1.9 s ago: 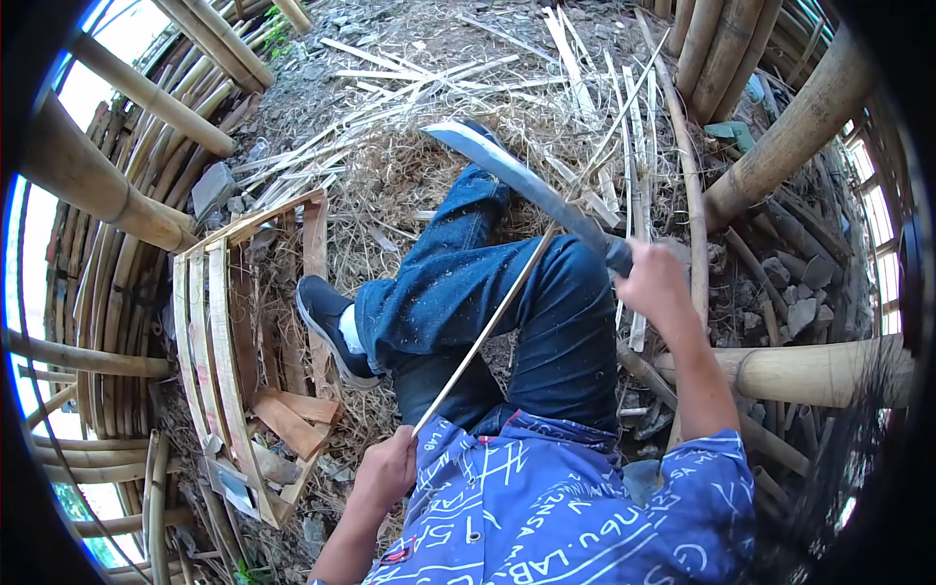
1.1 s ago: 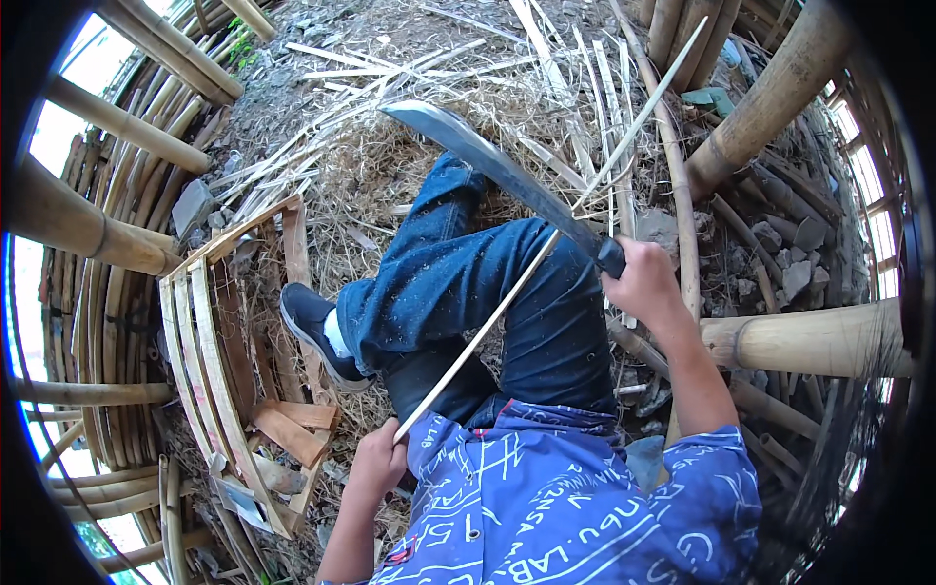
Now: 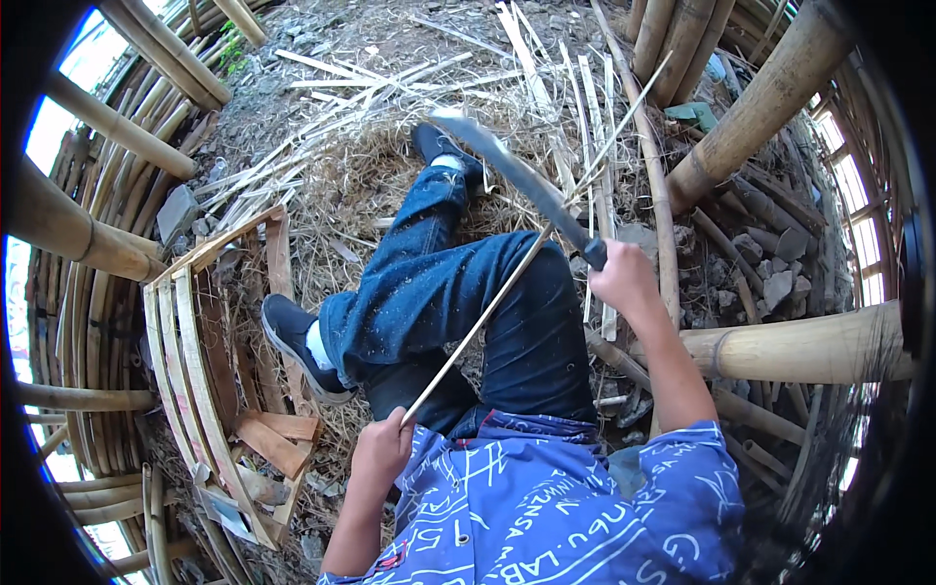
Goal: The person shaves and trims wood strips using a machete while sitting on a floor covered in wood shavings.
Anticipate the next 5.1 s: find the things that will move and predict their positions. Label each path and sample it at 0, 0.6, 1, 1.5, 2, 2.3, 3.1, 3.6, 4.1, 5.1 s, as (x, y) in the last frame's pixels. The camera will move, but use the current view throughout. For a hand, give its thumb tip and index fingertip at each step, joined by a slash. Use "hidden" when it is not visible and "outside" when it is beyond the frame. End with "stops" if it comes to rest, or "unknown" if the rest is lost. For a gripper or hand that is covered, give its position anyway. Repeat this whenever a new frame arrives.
machete with black handle: (535, 190) (538, 190) (558, 202) (556, 171) (496, 234) (556, 163) (513, 229) (576, 153) (568, 163) (569, 161)
long thin bamboo strip: (538, 243) (547, 242) (545, 234) (555, 231) (553, 230) (555, 233) (557, 227) (563, 222) (563, 226) (549, 234)
right hand: (596, 263)/(602, 251) (620, 255)/(620, 247) (585, 273)/(589, 264) (616, 243)/(620, 235) (586, 283)/(590, 272) (628, 227)/(631, 220) (611, 268)/(608, 252) (612, 257)/(613, 256) (642, 231)/(643, 223) (639, 227)/(643, 217)

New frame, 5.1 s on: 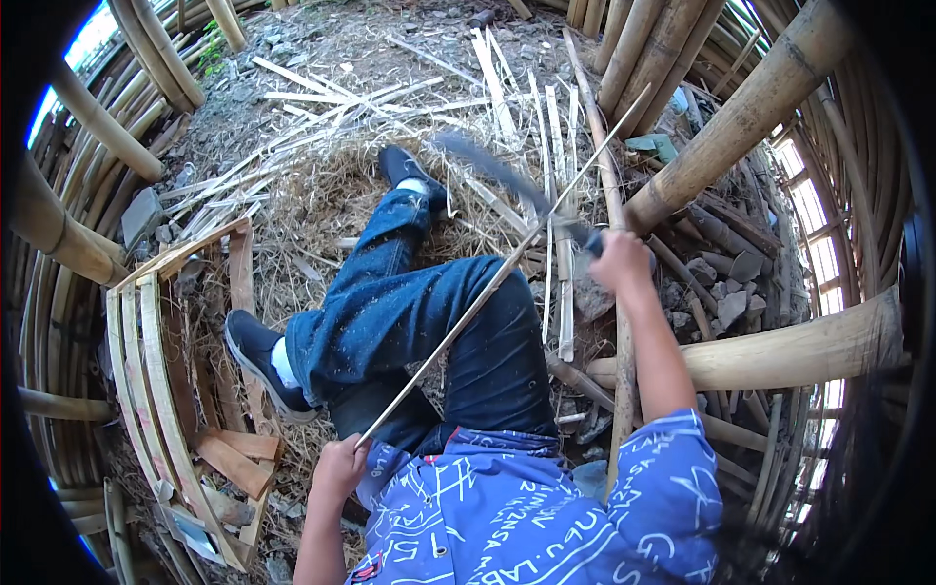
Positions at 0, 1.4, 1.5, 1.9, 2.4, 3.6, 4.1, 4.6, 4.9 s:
machete with black handle: (532, 195) (554, 176) (561, 181) (498, 242) (552, 188) (643, 168) (577, 204) (447, 217) (433, 230)
long thin bamboo strip: (510, 263) (494, 271) (495, 270) (491, 274) (486, 277) (453, 306) (460, 290) (489, 246) (486, 241)
left hand: (369, 438)/(364, 446) (353, 433)/(348, 442) (353, 433)/(348, 442) (345, 438)/(344, 444) (336, 443)/(338, 442) (318, 453)/(321, 459) (350, 447)/(348, 463) (376, 402)/(374, 430) (415, 402)/(412, 430)
right hand: (596, 257)/(600, 248) (599, 256)/(602, 250) (591, 261)/(594, 257) (590, 272)/(596, 260) (597, 258)/(598, 256) (634, 227)/(638, 232) (542, 279)/(547, 282) (492, 308)/(499, 301) (491, 309)/(496, 300)

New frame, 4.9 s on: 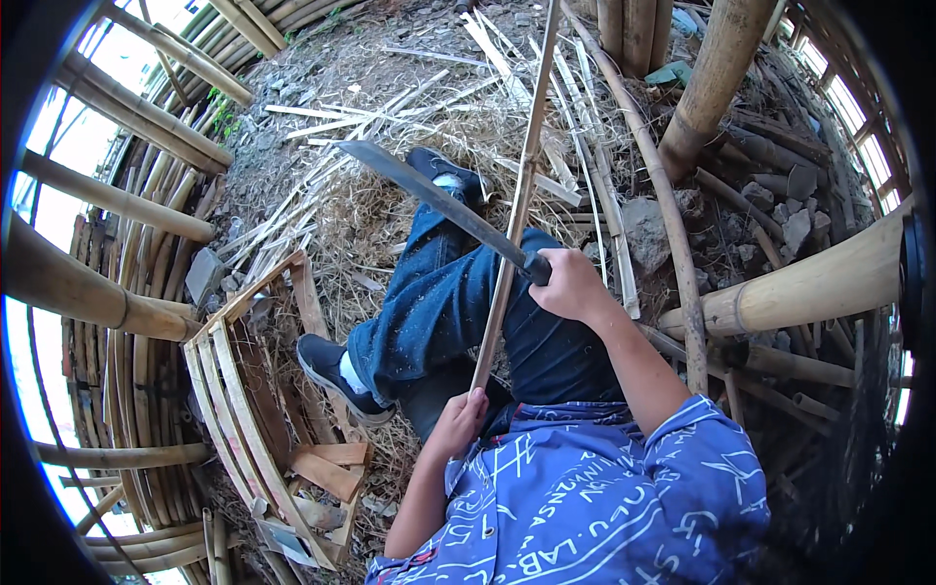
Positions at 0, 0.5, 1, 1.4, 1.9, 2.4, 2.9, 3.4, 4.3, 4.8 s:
machete with black handle: (459, 215) (467, 207) (467, 204) (465, 204) (441, 289) (457, 311) (494, 208) (490, 202) (476, 259) (495, 170)
left hand: (480, 384)/(481, 412) (470, 384)/(476, 411) (482, 385)/(476, 405) (481, 373)/(477, 397) (503, 371)/(498, 391) (488, 378)/(491, 401) (485, 392)/(486, 416) (484, 394)/(484, 417) (487, 393)/(489, 413) (490, 386)/(492, 401)
right hand: (534, 278)/(539, 268) (538, 270)/(538, 259) (541, 271)/(543, 265) (520, 268)/(539, 267) (502, 321)/(543, 304) (518, 328)/(560, 309) (548, 225)/(590, 221) (551, 220)/(585, 204) (537, 256)/(571, 229) (551, 196)/(579, 193)

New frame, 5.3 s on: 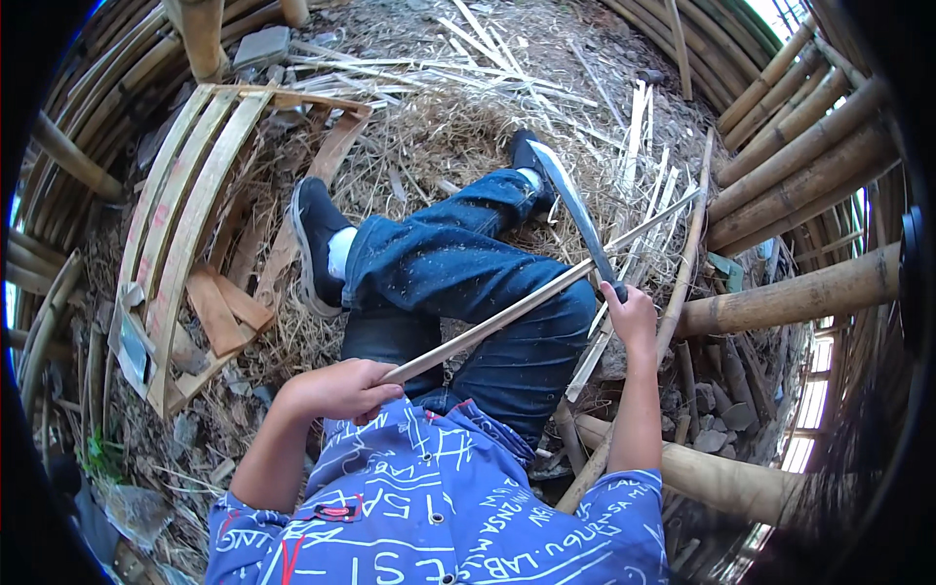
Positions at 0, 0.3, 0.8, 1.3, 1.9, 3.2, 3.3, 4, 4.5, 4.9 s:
machete with black handle: (584, 222) (559, 225) (402, 289) (491, 271) (400, 311) (411, 309) (431, 299) (391, 308) (449, 283) (404, 297)
left hand: (401, 390)/(391, 399) (424, 378)/(407, 384) (443, 389)/(427, 386) (424, 410)/(409, 392) (429, 410)/(412, 392) (417, 398)/(413, 387) (416, 399)/(411, 388) (420, 421)/(409, 406) (414, 416)/(399, 399) (416, 430)/(420, 393)
right hand: (604, 279)/(616, 295) (586, 287)/(601, 306) (454, 370)/(470, 381) (520, 340)/(546, 359) (458, 388)/(496, 392) (476, 374)/(510, 377) (489, 362)/(522, 369) (458, 374)/(487, 378) (480, 361)/(503, 376) (456, 373)/(487, 379)

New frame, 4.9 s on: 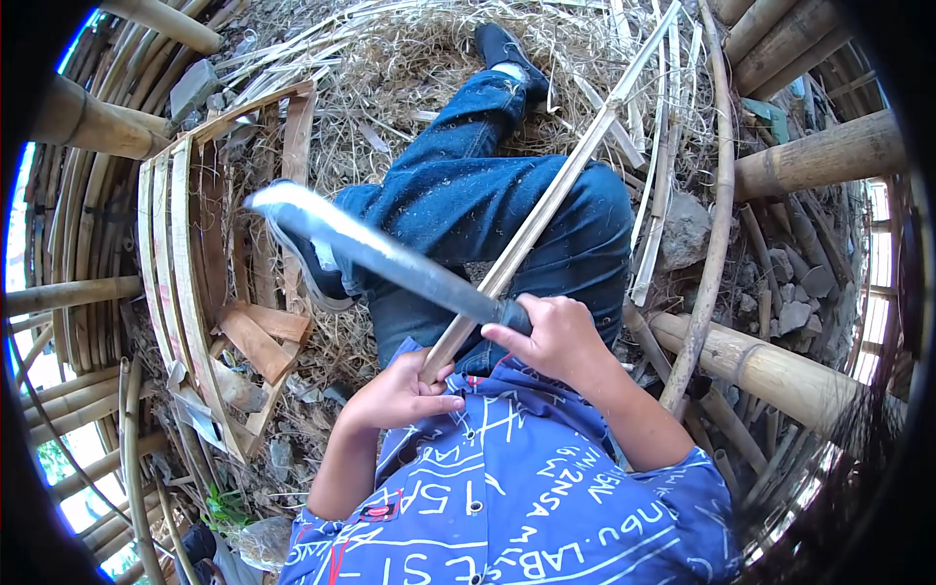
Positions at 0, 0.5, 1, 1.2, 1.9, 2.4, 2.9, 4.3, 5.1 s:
machete with black handle: (401, 265) (375, 296) (381, 283) (384, 272) (385, 250) (523, 141) (484, 176) (659, 163) (846, 157)
long thin bamboo strip: (572, 167) (558, 166) (538, 166) (530, 168) (544, 133) (540, 95) (515, 146) (418, 54) outside
left hand: (461, 404)/(458, 358) (458, 406)/(441, 377) (451, 403)/(424, 374) (453, 402)/(428, 373) (460, 402)/(446, 374) (542, 360)/(539, 359) (494, 248)/(515, 208) (492, 98)/(483, 92) outside
right hand: (483, 331)/(527, 321) (462, 361)/(504, 349) (453, 355)/(481, 354) (461, 343)/(488, 345) (456, 364)/(476, 349) (526, 299)/(542, 297) (552, 322)/(565, 312) (693, 343)/(719, 305) (702, 333)/(709, 317)

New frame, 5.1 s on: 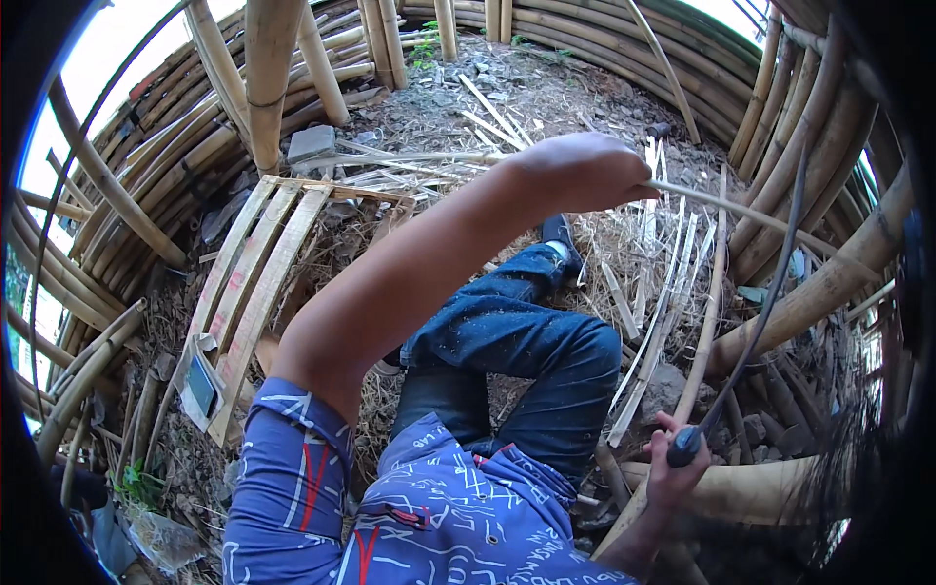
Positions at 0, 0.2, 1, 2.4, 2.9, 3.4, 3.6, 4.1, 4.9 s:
machete with black handle: (771, 292) (748, 304) (435, 351) (675, 292) (572, 315) (604, 313) (602, 311) (554, 313) (692, 312)
long thin bamboo strip: (585, 173) (534, 153) (485, 314) (566, 337) (563, 361) (552, 397) (545, 400) (531, 397) (520, 385)
left hand: (655, 198)/(622, 189) (637, 201)/(600, 191) (559, 309)/(538, 309) (623, 328)/(602, 317) (571, 369)/(552, 383) (547, 398)/(534, 407) (539, 403)/(524, 413) (523, 405)/(512, 412) (505, 398)/(488, 417)
right hand: (659, 429)/(665, 420) (651, 427)/(656, 434) (491, 491)/(499, 480) (627, 400)/(634, 415) (589, 393)/(609, 404) (615, 387)/(634, 402) (616, 386)/(635, 399) (585, 390)/(616, 401) (658, 371)/(632, 390)

